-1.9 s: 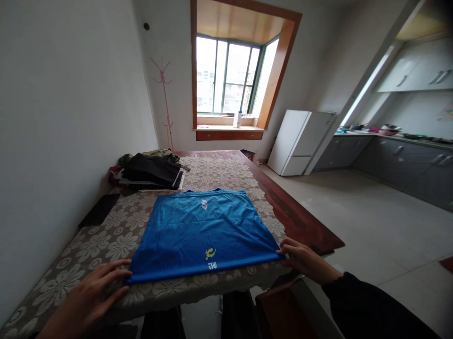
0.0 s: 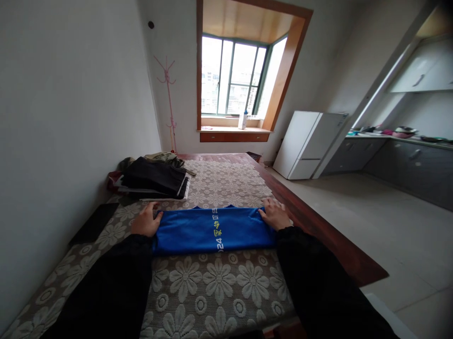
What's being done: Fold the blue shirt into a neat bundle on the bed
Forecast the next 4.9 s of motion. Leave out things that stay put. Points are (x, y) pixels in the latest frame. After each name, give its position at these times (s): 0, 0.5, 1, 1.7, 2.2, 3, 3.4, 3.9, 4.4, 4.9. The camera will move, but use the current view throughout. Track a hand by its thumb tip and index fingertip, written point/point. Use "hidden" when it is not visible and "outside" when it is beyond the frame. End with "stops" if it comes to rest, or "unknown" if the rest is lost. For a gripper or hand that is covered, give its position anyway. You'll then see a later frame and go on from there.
left hand: (160, 212)/(159, 205) (204, 226)/(208, 219) (212, 228)/(213, 214) (212, 237)/(213, 219) (214, 240)/(216, 226) (217, 242)/(216, 220) (215, 242)/(215, 221) stops
right hand: (258, 208)/(258, 202) (214, 225)/(210, 211) (215, 225)/(214, 210) (215, 241)/(210, 218) (220, 239)/(214, 225) (220, 243)/(214, 221) (223, 242)/(217, 222) stops

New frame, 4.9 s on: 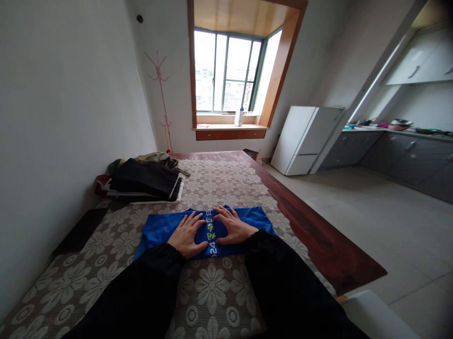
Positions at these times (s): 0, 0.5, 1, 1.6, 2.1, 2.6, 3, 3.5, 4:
left hand: (206, 245)/(208, 225) (207, 243)/(208, 224) (207, 244)/(208, 224) (207, 243)/(207, 223) (209, 244)/(208, 220) (212, 243)/(207, 219) (209, 243)/(205, 217) stops
right hand: (217, 246)/(212, 224) (217, 246)/(212, 224) (217, 246)/(212, 224) (217, 246)/(212, 223) (216, 246)/(210, 220) (213, 248)/(209, 216) (213, 247)/(209, 214) (210, 248)/(211, 214) (212, 250)/(213, 213)

